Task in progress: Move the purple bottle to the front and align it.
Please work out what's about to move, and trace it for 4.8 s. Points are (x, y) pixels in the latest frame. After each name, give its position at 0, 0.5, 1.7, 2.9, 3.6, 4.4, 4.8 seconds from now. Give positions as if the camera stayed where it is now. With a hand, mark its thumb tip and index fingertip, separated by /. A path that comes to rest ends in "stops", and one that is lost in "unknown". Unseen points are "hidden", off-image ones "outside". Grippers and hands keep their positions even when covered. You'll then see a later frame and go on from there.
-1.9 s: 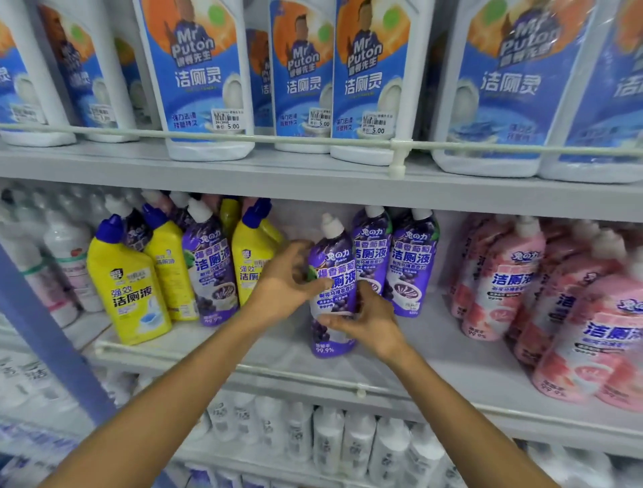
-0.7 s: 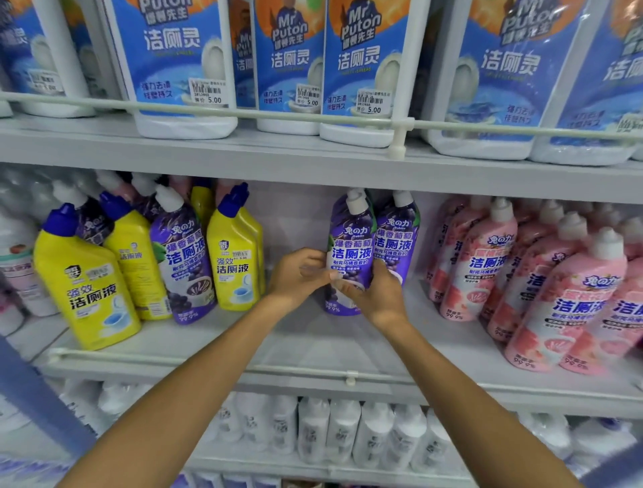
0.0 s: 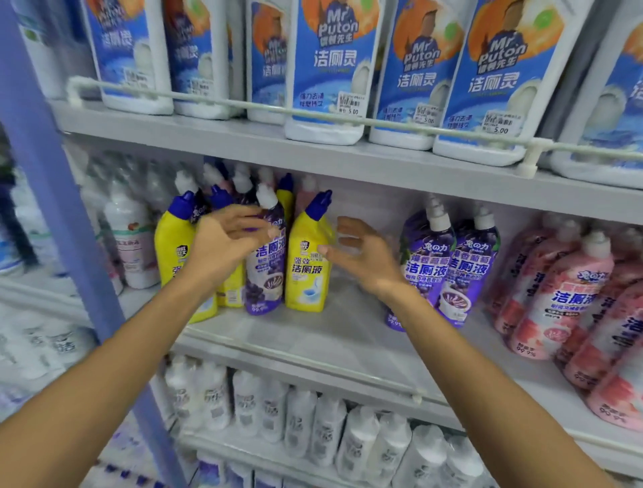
purple toilet cleaner bottle: (265, 257) (274, 257) (241, 267) (288, 279) (402, 299) (484, 301) (482, 290)
pink toilet cleaner bottle: (306, 196) (306, 196) (308, 210) (352, 279) (456, 313) (563, 325) (560, 317)
yellow bottle with blue cap: (308, 259) (311, 261) (273, 257) stops
left hand: (272, 231)/(258, 213) (287, 242)/(267, 237) (249, 253)/(236, 238) (288, 271)/(286, 249) (413, 315)/(409, 285) (504, 277)/(497, 247) (497, 267)/(502, 236)
right hand: (318, 252)/(333, 229) (306, 257)/(319, 233) (286, 243)/(299, 236) (344, 215)/(370, 219) (460, 317)/(486, 293) (573, 299)/(601, 256) (576, 286)/(592, 246)

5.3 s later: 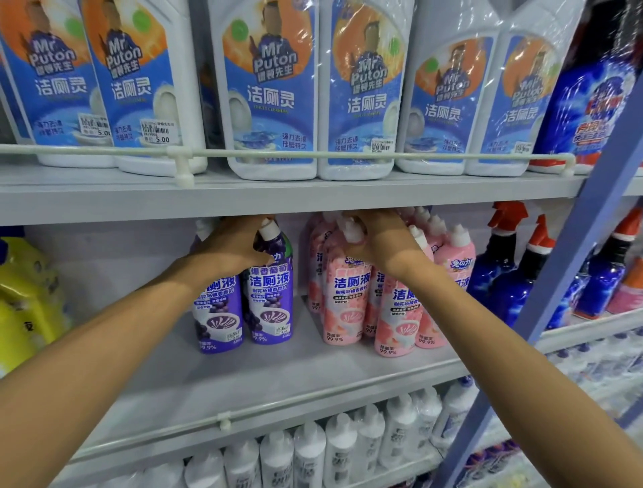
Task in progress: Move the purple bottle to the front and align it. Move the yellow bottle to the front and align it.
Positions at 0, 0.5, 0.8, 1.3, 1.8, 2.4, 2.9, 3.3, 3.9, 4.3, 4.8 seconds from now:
purple toilet cleaner bottle: (217, 297) (215, 293) (219, 291) (218, 290) (207, 285) stops
yellow bottle with blue cap: outside outside outside outside outside outside outside outside outside (37, 325) (69, 290)
yellow bottle with blue cap: outside outside outside outside outside outside (30, 337) (120, 295) (115, 255) stops
yellow bottle with blue cap: (22, 305) (22, 305) (22, 305) (22, 305) (22, 305) (22, 305) (22, 305) (22, 305) (8, 315) (114, 314) (113, 290)
left hand: (271, 261)/(270, 232) (216, 274)/(203, 242) (213, 294)/(200, 263) (204, 299)/(188, 258) outside outside outside outside outside (44, 321)/outside (76, 290)/(52, 297)
right hand: (335, 251)/(346, 226) (265, 267)/(278, 229) (266, 269)/(278, 233) (276, 283)/(292, 243) (130, 320)/(135, 281) outside (34, 329)/(53, 291) (119, 285)/(141, 265) (6, 323)/(43, 283) (107, 313)/(138, 276) (98, 292)/(137, 273)

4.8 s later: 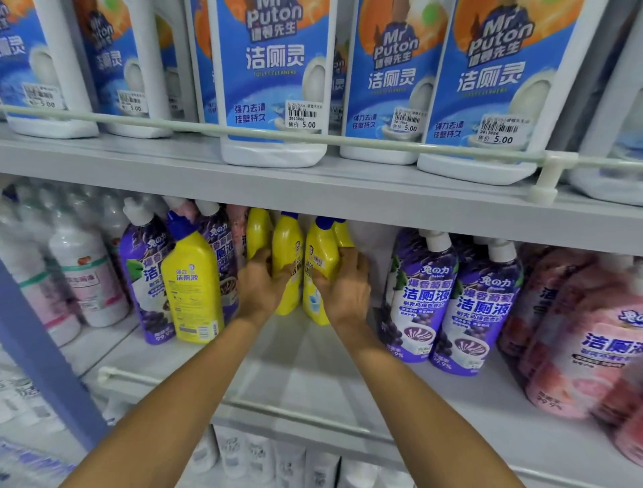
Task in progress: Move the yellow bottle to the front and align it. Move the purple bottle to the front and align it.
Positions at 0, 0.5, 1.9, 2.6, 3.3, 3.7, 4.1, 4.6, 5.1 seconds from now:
yellow bottle with blue cap: (193, 282) (193, 282) (311, 282) (313, 276) stops
yellow bottle with blue cap: (320, 272) (315, 267) (315, 242) stops
purple toilet cleaner bottle: (149, 274) (149, 274) (110, 283) (102, 283) (285, 301) (429, 321) (442, 324) (443, 322) (426, 303)
purple toilet cleaner bottle: (219, 252) (219, 252) (219, 252) (195, 269) (358, 326) (490, 337) (494, 334) (496, 332) (495, 321)
left hand: (294, 263)/(276, 264) (293, 270)/(281, 263) (158, 287)/(145, 270) (154, 261)/(136, 233) (312, 291)/(313, 250) (428, 311)/(424, 269) (430, 309)/(418, 294) (425, 312)/(413, 292) (346, 347)/(334, 307)
right hand: (309, 270)/(338, 260) (306, 273)/(337, 261) (295, 271)/(329, 257) (186, 243)/(211, 220) (366, 312)/(400, 273) (495, 322)/(520, 288) (506, 318)/(514, 308) (509, 323)/(509, 310) (467, 365)/(478, 339)

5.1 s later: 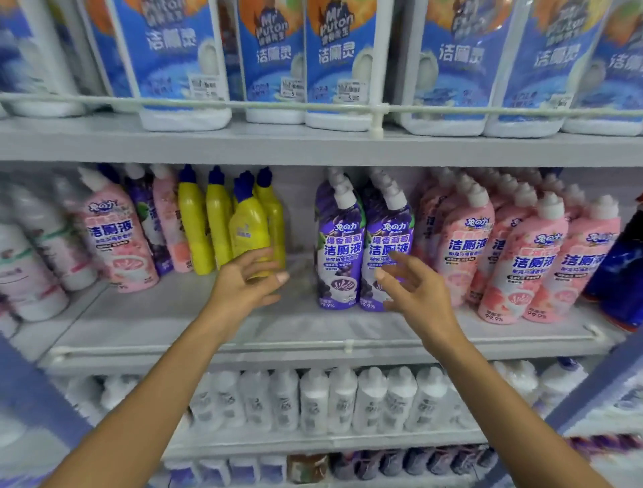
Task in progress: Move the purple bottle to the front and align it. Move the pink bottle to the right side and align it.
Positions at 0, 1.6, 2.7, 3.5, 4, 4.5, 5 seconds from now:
pink toilet cleaner bottle: (119, 233) (101, 249) (313, 278) (481, 267) (482, 265) (482, 257) (489, 255)
pink toilet cleaner bottle: (173, 219) (181, 246) (366, 277) (511, 281) (501, 281) (486, 281) (491, 279)
left hand: (282, 279)/(269, 253) (114, 235)/(98, 211) (319, 278)/(310, 249) (490, 265)/(470, 227) (478, 255)/(469, 232) (480, 253)/(469, 233) (497, 226)/(488, 217)
right hand: (370, 273)/(378, 256) (151, 194)/(163, 188) (356, 254)/(379, 238) (532, 269)/(550, 245) (526, 282)/(540, 262) (514, 283)/(529, 264) (524, 250)/(530, 229)

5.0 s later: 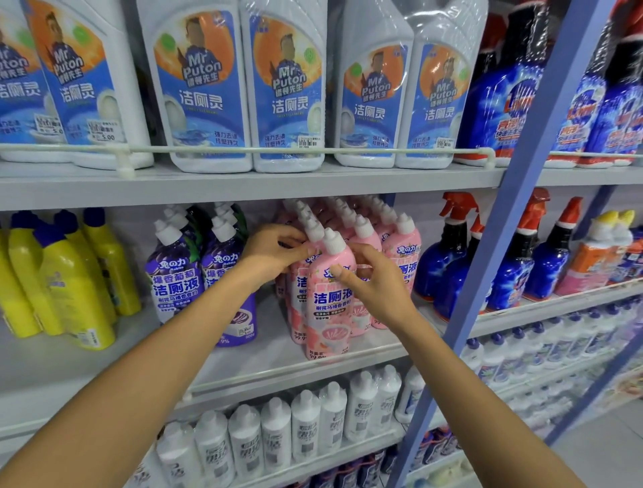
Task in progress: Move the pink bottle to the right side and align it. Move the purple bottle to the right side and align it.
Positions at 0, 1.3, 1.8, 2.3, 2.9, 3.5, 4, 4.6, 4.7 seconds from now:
pink toilet cleaner bottle: (303, 277) (274, 286) hidden hidden hidden hidden hidden hidden hidden
pink toilet cleaner bottle: (330, 297) (314, 304) stops
purple toilet cleaner bottle: outside outside outside outside outside outside (75, 331) (153, 312) (150, 312)
yellow bottle with blue cap: outside outside outside outside outside outside outside (15, 325) (5, 326)
left hand: (318, 248)/(312, 240) (176, 345)/(183, 298) outside outside outside outside outside outside outside
right hand: (333, 269)/(345, 248) (268, 329)/(288, 289) outside outside outside outside (58, 330)/(116, 297) (139, 308)/(196, 273) (139, 310)/(196, 273)

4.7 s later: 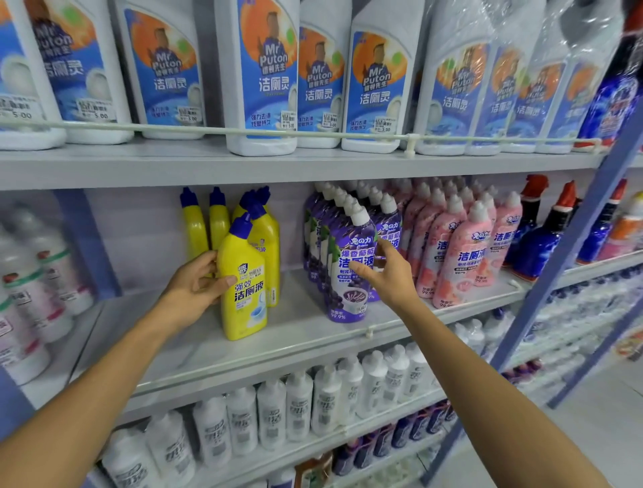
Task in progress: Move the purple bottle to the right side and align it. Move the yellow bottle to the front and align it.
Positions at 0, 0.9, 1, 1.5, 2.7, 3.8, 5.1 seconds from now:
yellow bottle with blue cap: (219, 221) (219, 221) (219, 221) (219, 221) (219, 221) (219, 221) (221, 247)
yellow bottle with blue cap: (264, 244) (264, 244) (258, 256) (239, 263) (154, 264) (182, 267) (139, 280)
yellow bottle with blue cap: (242, 280) (222, 282) (212, 278) (187, 270) (106, 273) (127, 275) (92, 236)
left hand: (238, 279)/(235, 259) (218, 271)/(210, 239) (208, 270)/(202, 238) (180, 260)/(176, 233) (115, 253)/(85, 237) (122, 263)/(111, 245) (141, 267)/(120, 244)
right hand: (350, 264)/(374, 238) (275, 242)/(291, 219) (260, 239)/(276, 216) (234, 247)/(244, 223) (138, 244)/(159, 232) (157, 248)/(181, 241) (216, 212)/(221, 199)

